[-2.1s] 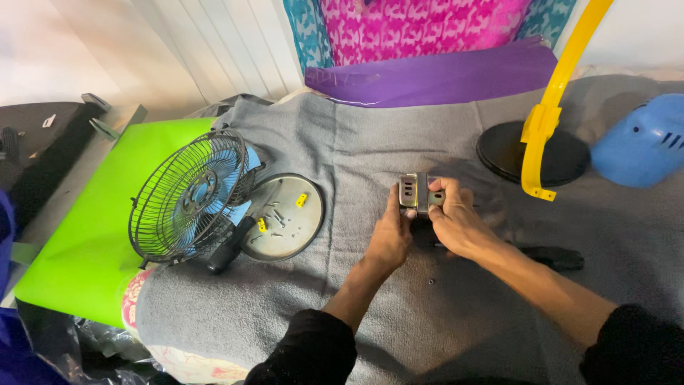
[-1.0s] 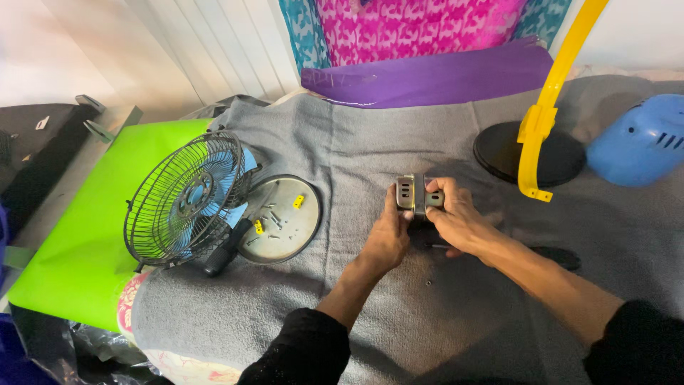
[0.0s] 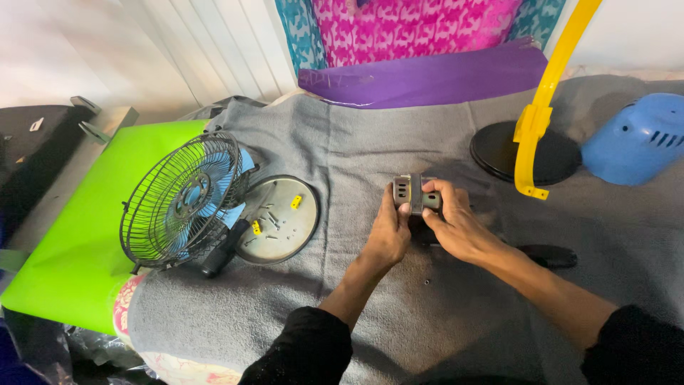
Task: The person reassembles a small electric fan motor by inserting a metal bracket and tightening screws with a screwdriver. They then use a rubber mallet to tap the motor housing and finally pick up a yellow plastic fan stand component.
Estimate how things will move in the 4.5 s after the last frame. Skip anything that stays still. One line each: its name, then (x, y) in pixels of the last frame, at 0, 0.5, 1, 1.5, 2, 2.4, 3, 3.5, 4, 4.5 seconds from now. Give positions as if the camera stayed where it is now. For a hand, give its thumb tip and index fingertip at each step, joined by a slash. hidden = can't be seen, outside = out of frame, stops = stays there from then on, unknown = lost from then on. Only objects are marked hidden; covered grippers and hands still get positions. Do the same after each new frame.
black-handled screwdriver: (526, 253) (526, 253) (526, 253) (526, 253) (526, 253) (526, 253) (515, 254) (514, 225) (518, 217) (519, 222)
left hand: (405, 204)/(389, 182) (406, 210)/(390, 179) (407, 206)/(389, 184) (406, 217)/(387, 183) (403, 198)/(387, 183) (409, 207)/(389, 183) (394, 209)/(388, 211) (404, 208)/(396, 208) (406, 210)/(397, 187) (402, 210)/(393, 187)
right hand: (427, 213)/(429, 189) (428, 212)/(428, 188) (427, 213)/(429, 188) (424, 208)/(428, 183) (425, 214)/(426, 186) (428, 212)/(431, 186) (463, 262)/(458, 247) (467, 222)/(459, 210) (461, 225)/(457, 211) (457, 222)/(453, 212)

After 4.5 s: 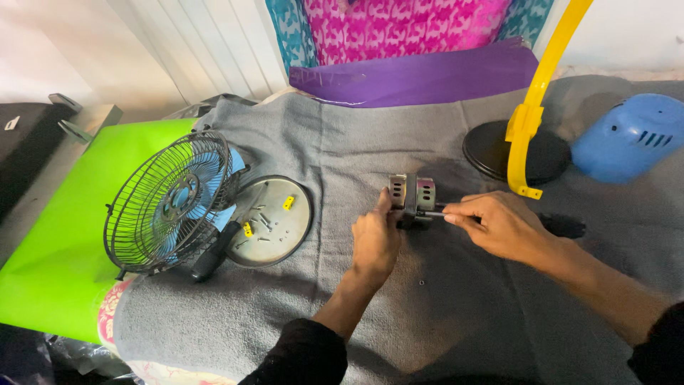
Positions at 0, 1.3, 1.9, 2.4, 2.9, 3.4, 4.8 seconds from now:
black-handled screwdriver: (511, 221) (512, 232) (498, 232) (512, 227) (508, 232) (510, 244) (497, 245)
left hand: (395, 210)/(386, 187) (396, 209)/(386, 184) (399, 210)/(390, 187) (399, 197)/(387, 188) (398, 205)/(385, 188) (435, 219)/(384, 174) (389, 199)/(379, 204)
right hand: (450, 221)/(445, 211) (439, 223)/(437, 216) (437, 222)/(439, 233) (432, 222)/(433, 216) (432, 223)/(429, 218) (451, 249)/(450, 239) (444, 243)/(446, 224)

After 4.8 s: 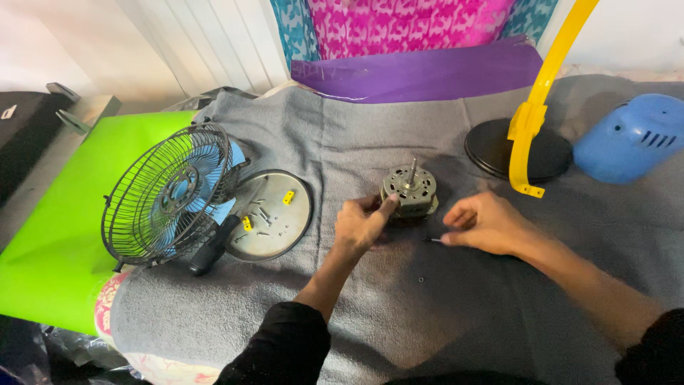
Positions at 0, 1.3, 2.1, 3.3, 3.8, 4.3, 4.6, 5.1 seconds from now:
black-handled screwdriver: (497, 244) (441, 193) (416, 149) (429, 142) (428, 145) (433, 144) (428, 149) (427, 150)
left hand: (390, 197)/(379, 201) (377, 227)/(390, 214) (391, 209)/(396, 182) (395, 205)/(400, 178) (395, 206)/(399, 179) (395, 208)/(397, 184) (396, 207)/(406, 194) (403, 214)/(405, 201)
right hand: (444, 241)/(446, 223) (430, 202)/(444, 164) (408, 171)/(408, 137) (422, 161)/(425, 124) (417, 165)/(419, 127) (422, 163)/(427, 125) (416, 174)/(424, 145) (412, 175)/(419, 139)

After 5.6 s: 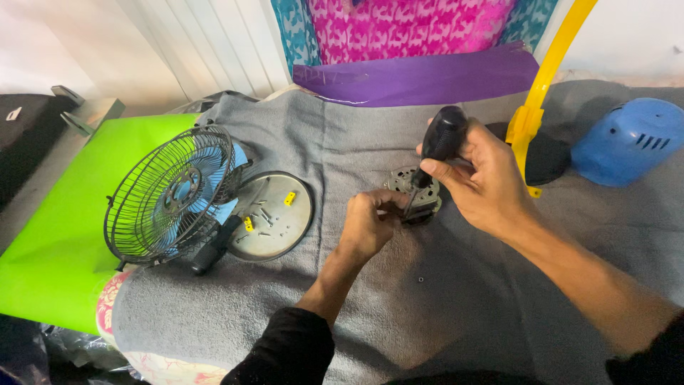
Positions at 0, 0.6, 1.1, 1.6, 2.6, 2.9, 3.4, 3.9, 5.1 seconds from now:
metal fan motor: (414, 196) (413, 195) (418, 199) (402, 200) (402, 202) (401, 205) (400, 205) (399, 204) (430, 203)
black-handled screwdriver: (437, 147) (436, 146) (429, 148) (426, 180) (429, 171) (428, 175) (422, 176) (418, 179) (486, 139)
left hand: (396, 220)/(409, 202) (394, 219)/(409, 198) (416, 216)/(408, 201) (411, 223)/(408, 213) (389, 227)/(384, 208) (395, 229)/(387, 208) (400, 231)/(390, 211) (410, 215)/(404, 208) (436, 243)/(409, 181)
right hand: (425, 165)/(431, 130) (424, 165)/(431, 130) (414, 170)/(425, 139) (410, 213)/(399, 183) (408, 199)/(407, 185) (409, 202)/(407, 186) (406, 208)/(406, 191) (409, 214)/(395, 195) (461, 173)/(462, 154)

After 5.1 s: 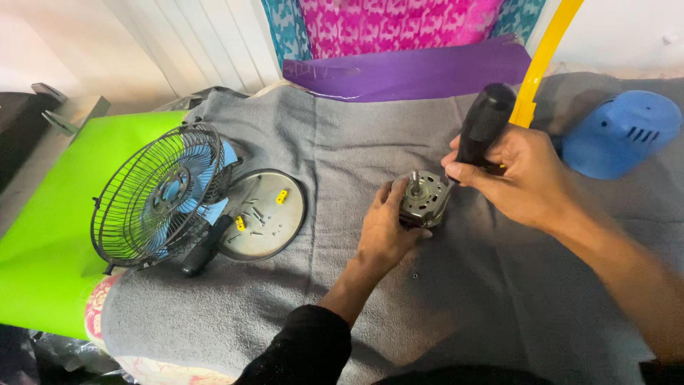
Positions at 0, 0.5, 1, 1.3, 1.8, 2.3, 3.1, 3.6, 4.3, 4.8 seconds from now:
black-handled screwdriver: (477, 134) (480, 149) (481, 150) (486, 145) (489, 148) (491, 147) (488, 148) (492, 170) (470, 172) (473, 171)
left hand: (429, 239)/(402, 178) (438, 231)/(416, 170) (439, 230)/(416, 169) (438, 230)/(415, 169) (438, 232)/(418, 170) (439, 231)/(415, 170) (437, 232)/(415, 172) (435, 239)/(424, 174) (449, 219)/(452, 211) (446, 215)/(445, 204)
right hand: (452, 169)/(453, 149) (455, 181)/(456, 166) (456, 185)/(457, 168) (457, 179)/(461, 161) (458, 181)/(460, 167) (458, 182)/(461, 164) (457, 183)/(464, 163) (456, 203)/(454, 191) (450, 208)/(436, 173) (443, 205)/(460, 192)

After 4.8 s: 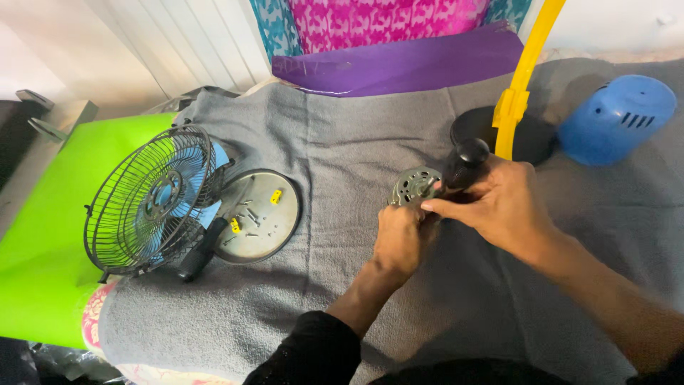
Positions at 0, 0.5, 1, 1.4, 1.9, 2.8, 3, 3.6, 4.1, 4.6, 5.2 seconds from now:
metal fan motor: (415, 190) (411, 195) (411, 193) (407, 199) (411, 193) (411, 197) (399, 189) (394, 188) (391, 186) (391, 179) (395, 181)
black-handled screwdriver: (461, 171) (446, 179) (443, 182) (449, 182) (447, 182) (497, 129) (486, 133) (456, 149) (444, 152) (438, 161) (439, 175)
left hand: (436, 215)/(435, 205) (437, 219)/(436, 214) (431, 218)/(430, 214) (438, 218)/(435, 215) (431, 218)/(431, 210) (396, 224)/(416, 170) (384, 204)/(410, 155) (392, 216)/(376, 161) (403, 220)/(400, 194) (425, 203)/(419, 194) (409, 209)/(415, 201)
right hand: (432, 206)/(449, 192) (434, 213)/(421, 196) (426, 216)/(433, 193) (433, 217)/(420, 194) (425, 214)/(435, 191) (462, 152)/(475, 129) (453, 158)/(465, 135) (427, 175)/(434, 155) (414, 181)/(422, 162) (409, 195)/(414, 178) (415, 205)/(412, 190)

